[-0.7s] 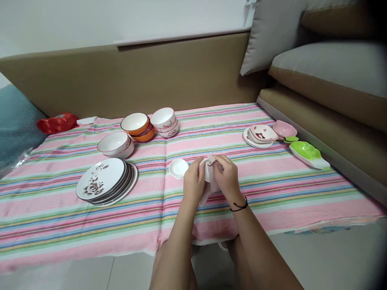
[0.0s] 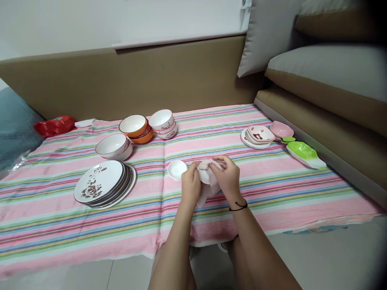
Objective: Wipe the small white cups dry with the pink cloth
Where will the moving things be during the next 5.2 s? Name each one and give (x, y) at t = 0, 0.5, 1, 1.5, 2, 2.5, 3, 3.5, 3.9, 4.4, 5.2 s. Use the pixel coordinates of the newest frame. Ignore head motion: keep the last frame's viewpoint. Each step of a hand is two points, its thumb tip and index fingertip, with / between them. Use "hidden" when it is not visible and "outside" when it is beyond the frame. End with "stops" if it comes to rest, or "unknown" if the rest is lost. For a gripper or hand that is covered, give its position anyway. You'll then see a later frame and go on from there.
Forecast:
small white cup: (207, 172) (206, 174) (204, 172) (205, 174) (206, 174) (206, 174) (203, 170) (198, 169) (201, 169) (203, 170) (207, 171)
left hand: (196, 168)/(204, 164) (202, 167)/(205, 165) (198, 166)/(201, 166) (199, 167)/(202, 173) (202, 167)/(204, 168) (202, 168)/(204, 170) (197, 165)/(199, 166) (192, 163)/(195, 161) (195, 164)/(198, 161) (197, 164)/(200, 161) (201, 164)/(201, 163)
right hand: (212, 164)/(213, 159) (209, 165)/(208, 163) (208, 164)/(207, 159) (209, 166)/(205, 164) (209, 165)/(205, 163) (209, 166)/(205, 164) (209, 163)/(207, 162) (213, 161)/(209, 159) (210, 164)/(209, 162) (209, 165)/(205, 162) (211, 163)/(211, 167)

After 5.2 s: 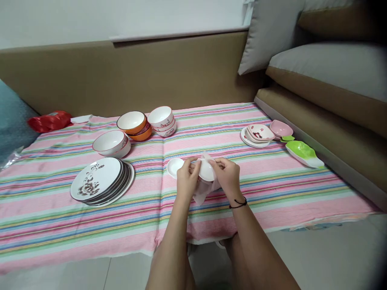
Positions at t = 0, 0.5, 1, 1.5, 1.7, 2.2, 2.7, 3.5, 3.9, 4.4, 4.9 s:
small white cup: (206, 169) (199, 165) (200, 166) (199, 166) (197, 163) (193, 167) (197, 169) (196, 168) (203, 157) (201, 163) (201, 169)
pale pink cloth: (205, 184) (203, 182) (202, 183) (201, 183) (200, 181) (195, 184) (197, 186) (198, 185) (201, 179) (201, 180) (200, 183)
left hand: (200, 161)/(200, 161) (188, 159)/(193, 167) (192, 159)/(197, 167) (191, 157)/(195, 167) (187, 156)/(193, 163) (186, 157)/(189, 167) (193, 158)/(195, 154) (189, 153)/(193, 165) (200, 158)/(198, 153) (195, 155)/(196, 160) (197, 157)/(199, 162)
right hand: (210, 160)/(211, 165) (207, 161)/(204, 160) (209, 161)/(208, 156) (203, 159)/(200, 155) (202, 158)/(200, 160) (198, 162)/(186, 153) (202, 162)/(197, 157) (200, 160)/(207, 170) (208, 156)/(208, 160) (207, 156)/(212, 165) (204, 160)/(213, 170)

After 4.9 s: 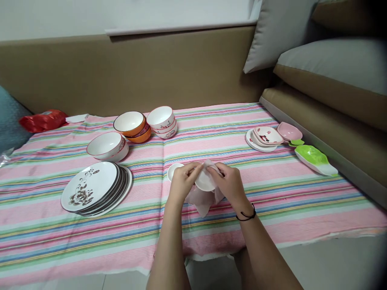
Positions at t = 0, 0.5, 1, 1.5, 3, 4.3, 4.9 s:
small white cup: (206, 177) (212, 162) (211, 162) (204, 164) (204, 168) (202, 171) (196, 167)
pale pink cloth: (206, 194) (209, 187) (209, 186) (207, 188) (207, 188) (206, 187) (205, 184)
left hand: (202, 165)/(204, 169) (205, 164)/(206, 159) (203, 164)/(206, 159) (194, 161)/(198, 161) (199, 161)/(201, 160) (200, 162)/(204, 164) (193, 160)/(195, 160)
right hand: (209, 168)/(219, 178) (210, 164)/(212, 165) (212, 161)/(215, 170) (209, 163)/(216, 173) (212, 159)/(208, 164) (208, 164)/(208, 169) (216, 161)/(214, 156)

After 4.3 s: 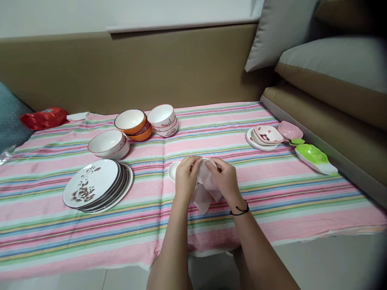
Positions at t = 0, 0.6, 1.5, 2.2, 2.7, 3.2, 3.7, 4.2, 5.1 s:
small white cup: (203, 169) (196, 165) (208, 163) (201, 165) (203, 168) stops
left hand: (201, 160)/(204, 162) (193, 158)/(196, 158) (207, 161)/(201, 155) (200, 160)/(201, 159) (205, 162)/(204, 161) (203, 166)/(203, 158) (198, 163)/(202, 158) (199, 162)/(203, 161) (201, 163)/(205, 162)
right hand: (208, 162)/(208, 167) (217, 159)/(215, 154) (217, 158)/(219, 171) (208, 162)/(211, 154) (210, 162)/(207, 165) (211, 162)/(210, 163) (207, 164)/(207, 166) (207, 164)/(208, 165) (207, 164)/(208, 169)

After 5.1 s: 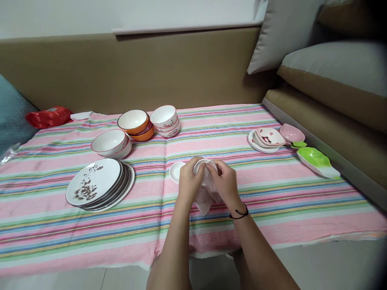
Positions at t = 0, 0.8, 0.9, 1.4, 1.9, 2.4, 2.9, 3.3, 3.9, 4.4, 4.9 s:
small white cup: (204, 170) (216, 163) (217, 162) (207, 167) (215, 162) (210, 165) (213, 163) (214, 163) (210, 165) (209, 169) (214, 163)
left hand: (203, 164)/(207, 163) (214, 166)/(208, 163) (213, 165)/(208, 161) (199, 156)/(203, 160) (210, 162)/(207, 156) (202, 157)/(208, 156) (211, 162)/(207, 157) (210, 162)/(207, 155) (204, 159)/(206, 158) (203, 158)/(205, 167) (210, 164)/(207, 156)
right hand: (209, 165)/(209, 170) (223, 159)/(220, 158) (223, 159)/(220, 158) (212, 164)/(215, 171) (222, 160)/(220, 160) (216, 161)/(218, 167) (216, 161)/(217, 165) (218, 160)/(222, 172) (218, 160)/(217, 156) (217, 161)/(215, 168) (220, 160)/(221, 156)

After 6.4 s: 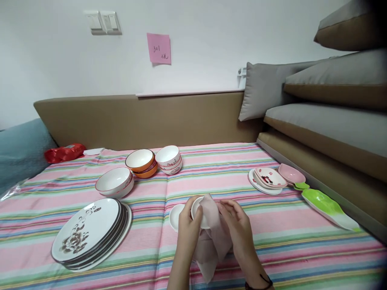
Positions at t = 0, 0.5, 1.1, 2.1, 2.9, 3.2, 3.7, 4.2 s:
small white cup: (203, 212) (216, 211) (213, 220) (216, 223) (214, 222) (216, 217) (215, 221) (218, 215)
pale pink cloth: (213, 236) (215, 239) (216, 242) (215, 247) (216, 242) (215, 243) (215, 245) (217, 241)
left hand: (202, 205)/(205, 198) (215, 210)/(209, 199) (208, 202)/(211, 214) (207, 202)/(203, 223) (207, 204)/(207, 217) (212, 207)/(211, 204) (210, 206)/(212, 217) (213, 208)/(212, 205)
right hand: (219, 205)/(221, 203) (223, 204)/(226, 221) (218, 209)/(226, 223) (220, 209)/(220, 219) (219, 210)/(218, 208) (222, 209)/(227, 225) (219, 210)/(226, 225) (224, 207)/(227, 220)

